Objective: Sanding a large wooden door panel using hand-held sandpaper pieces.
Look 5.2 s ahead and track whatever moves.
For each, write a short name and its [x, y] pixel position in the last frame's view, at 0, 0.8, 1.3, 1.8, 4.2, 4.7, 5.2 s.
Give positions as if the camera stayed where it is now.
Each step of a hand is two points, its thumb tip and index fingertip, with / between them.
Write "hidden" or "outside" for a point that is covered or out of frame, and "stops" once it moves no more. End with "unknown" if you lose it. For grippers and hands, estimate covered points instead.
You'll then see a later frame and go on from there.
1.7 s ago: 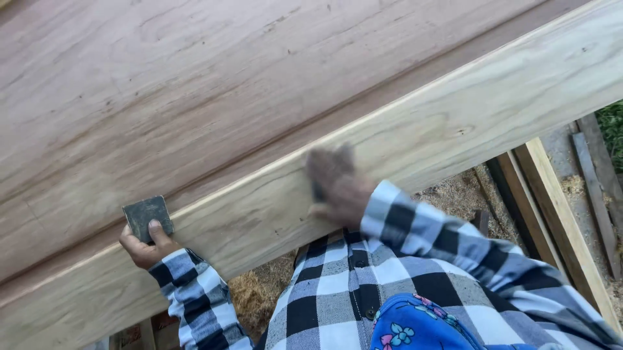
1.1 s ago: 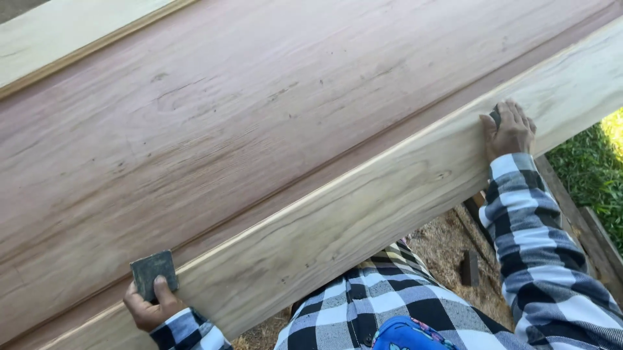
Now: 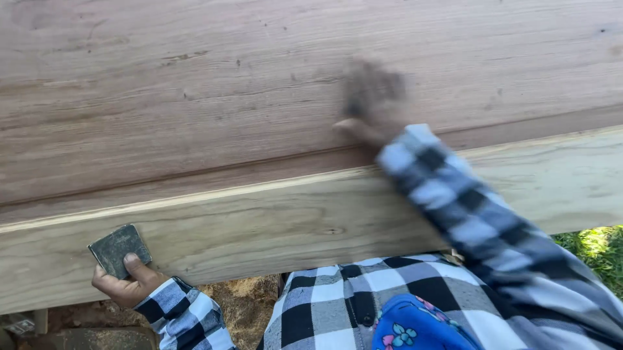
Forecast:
small folded dark sandpaper: [120, 252] [123, 254] [130, 248] [71, 269] [52, 281] [62, 265] [63, 268]
larger creased dark sandpaper: [365, 95] [295, 90] [439, 69] [219, 146] [74, 166] [85, 140] [94, 117]
left hand: [129, 257]/[110, 259] [126, 255]/[110, 259] [128, 253]/[116, 253] [73, 274]/[50, 271] [56, 298]/[48, 280] [62, 284]/[56, 266] [63, 288]/[58, 270]
right hand: [347, 124]/[359, 70] [272, 122]/[282, 57] [319, 97]/[346, 39] [202, 184]/[200, 124] [51, 170]/[23, 127] unknown

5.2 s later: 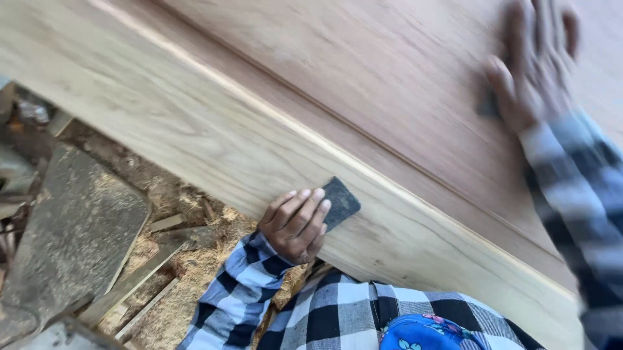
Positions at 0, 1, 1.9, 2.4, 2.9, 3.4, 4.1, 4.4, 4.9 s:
small folded dark sandpaper: [335, 204] [330, 207] [323, 195] [374, 213] [534, 289] [551, 290] [587, 309] [584, 301] [562, 296]
larger creased dark sandpaper: [506, 95] [507, 102] [599, 110] [619, 164] outside outside outside outside outside
left hand: [322, 225]/[325, 201] [316, 224]/[323, 202] [318, 212]/[318, 192] [384, 249]/[367, 207] [544, 319]/[529, 278] [560, 311]/[542, 279] [599, 329]/[579, 291] [595, 325]/[577, 288] [574, 317]/[555, 281]
right hand: [483, 58]/outside [495, 66]/[529, 12] outside [546, 196]/[591, 150] outside outside unknown

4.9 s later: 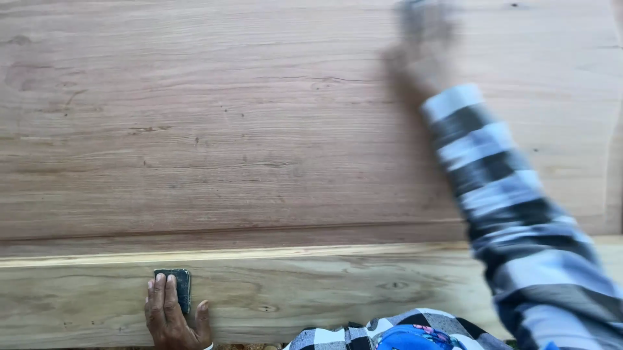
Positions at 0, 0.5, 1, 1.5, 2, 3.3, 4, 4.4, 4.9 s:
small folded dark sandpaper: [172, 291] [165, 289] [164, 296] [151, 309] [148, 298] [142, 292] [142, 291] [142, 290] [148, 289]
larger creased dark sandpaper: [424, 16] [601, 110] [378, 178] [400, 194] [533, 285] [539, 282] [545, 290] stops
left hand: [205, 300]/[169, 280] [195, 298]/[162, 277] [192, 306]/[162, 283] [181, 314]/[147, 296] [177, 306]/[144, 285] [171, 301]/[142, 282] [171, 298]/[143, 282] stops
right hand: [383, 60]/[410, 14] [528, 104]/[575, 79] [359, 206]/[368, 164] [380, 203]/[393, 178] [504, 278]/[524, 264] [547, 265]/[559, 259] [602, 203]/outside [609, 210]/outside [601, 238]/outside

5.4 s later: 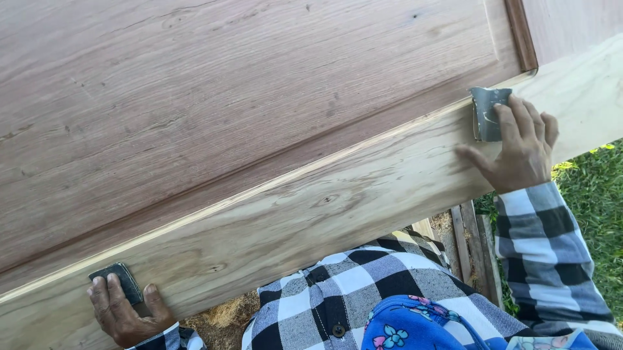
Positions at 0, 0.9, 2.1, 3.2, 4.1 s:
small folded dark sandpaper: [116, 286] [116, 285] [119, 283] [132, 283] [138, 282]
larger creased dark sandpaper: [492, 114] [553, 59] [538, 56] [566, 43] [573, 26]
left hand: [151, 287]/[115, 282] [150, 286]/[115, 282] [153, 288]/[121, 281] [161, 287]/[131, 279] [166, 288]/[137, 281]
right hand: [462, 147]/[502, 107] [530, 65]/[549, 51] [532, 77]/[541, 84] [567, 66]/[567, 69] [576, 50]/[575, 52]

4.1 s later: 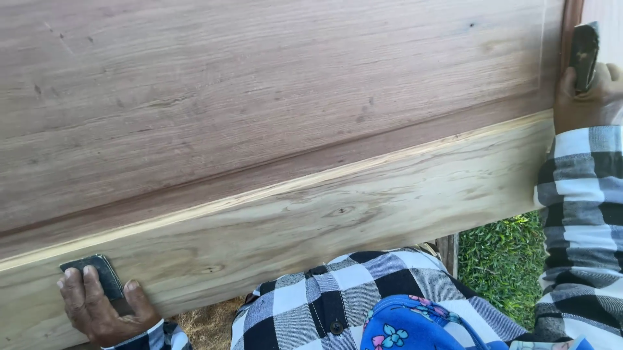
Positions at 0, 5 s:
larger creased dark sandpaper: [584, 57] outside
right hand: [580, 82]/[578, 84] outside

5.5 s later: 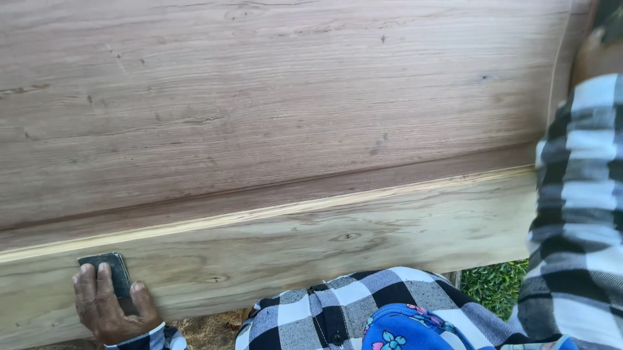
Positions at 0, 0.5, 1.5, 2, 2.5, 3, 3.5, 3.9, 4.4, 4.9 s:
larger creased dark sandpaper: [609, 20] [612, 29] [577, 125] [585, 101] [591, 41] [588, 41] [604, 22] [593, 134] [603, 140] [597, 135]
left hand: [133, 284]/[105, 270] [137, 284]/[110, 269] [132, 285]/[104, 268] [132, 291]/[105, 276] [125, 297]/[103, 280] [127, 294]/[105, 277] [134, 295]/[111, 280] [132, 296]/[105, 277] [129, 293]/[103, 278] [128, 301]/[100, 287]

